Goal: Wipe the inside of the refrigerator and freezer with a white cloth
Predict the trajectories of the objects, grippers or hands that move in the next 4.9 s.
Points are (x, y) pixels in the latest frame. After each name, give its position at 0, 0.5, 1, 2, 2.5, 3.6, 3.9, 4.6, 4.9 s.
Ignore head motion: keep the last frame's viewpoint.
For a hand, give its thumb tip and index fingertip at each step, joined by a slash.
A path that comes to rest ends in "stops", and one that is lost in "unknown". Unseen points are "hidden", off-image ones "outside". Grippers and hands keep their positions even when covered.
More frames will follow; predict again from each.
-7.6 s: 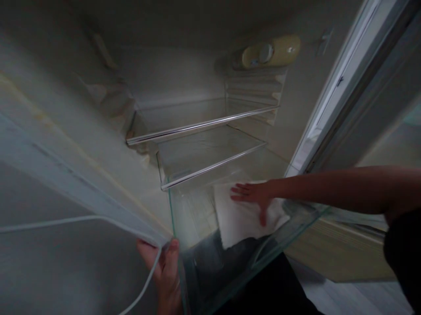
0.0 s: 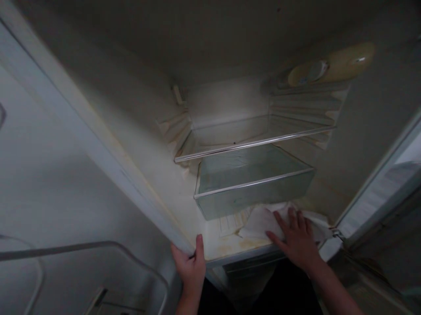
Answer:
white cloth: (280, 224) (233, 232) (162, 200) (278, 218) (353, 157) (307, 217) (294, 227) stops
left hand: (201, 236)/(184, 234) (201, 237)/(185, 234) (194, 247)/(189, 233) (198, 243)/(190, 233) (200, 243)/(190, 238) (205, 259)/(195, 246) (210, 251)/(199, 240) (207, 247)/(200, 247) (207, 246)/(199, 246)
right hand: (271, 233)/(277, 214) (221, 243)/(220, 232) (157, 242)/(146, 209) (280, 230)/(280, 222) (320, 172)/(335, 154) (284, 214)/(290, 206) (290, 229)/(287, 220) (290, 234)/(286, 223) (289, 233)/(286, 222)

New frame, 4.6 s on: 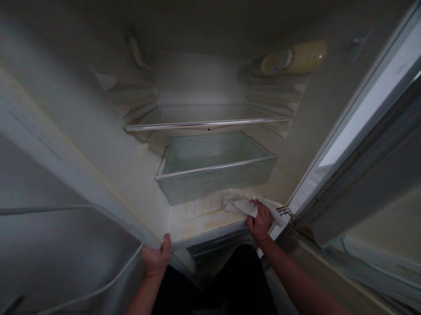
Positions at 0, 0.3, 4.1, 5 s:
white cloth: (255, 209) (254, 208) hidden outside
left hand: (168, 234)/(160, 234) (168, 233)/(159, 233) (402, 297)/(367, 271) (400, 295)/(369, 270)
right hand: (249, 215)/(248, 205) (249, 214)/(247, 205) outside outside

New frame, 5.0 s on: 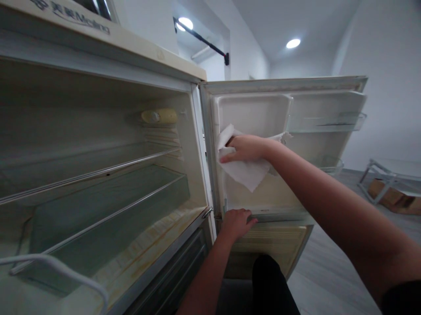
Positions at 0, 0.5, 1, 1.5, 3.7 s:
white cloth: (249, 162) (272, 161) (255, 147) (261, 148) hidden
upper refrigerator door with shelves: (280, 151) (280, 151) (280, 151) (280, 151) (270, 150)
right hand: (220, 161)/(227, 156) (250, 160)/(260, 155) (226, 147)/(224, 145) (252, 150)/(248, 146) unknown

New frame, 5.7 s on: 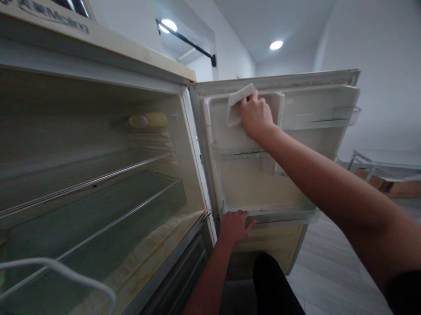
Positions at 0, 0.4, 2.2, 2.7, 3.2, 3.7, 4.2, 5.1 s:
white cloth: (239, 103) (224, 128) (280, 134) (324, 107) outside (298, 102) (295, 115) (289, 120)
upper refrigerator door with shelves: (273, 151) (268, 151) (275, 150) (292, 158) (279, 164) (265, 154) (261, 153) (267, 154)
left hand: (256, 222)/(246, 219) (256, 221)/(247, 218) (254, 225)/(247, 220) (244, 239)/(233, 231) (245, 237)/(233, 231) (261, 230)/(244, 224) (273, 225)/(261, 221) (270, 233)/(260, 229)
right hand: (237, 113)/(238, 105) (223, 140)/(221, 135) (293, 108)/(273, 108) unknown

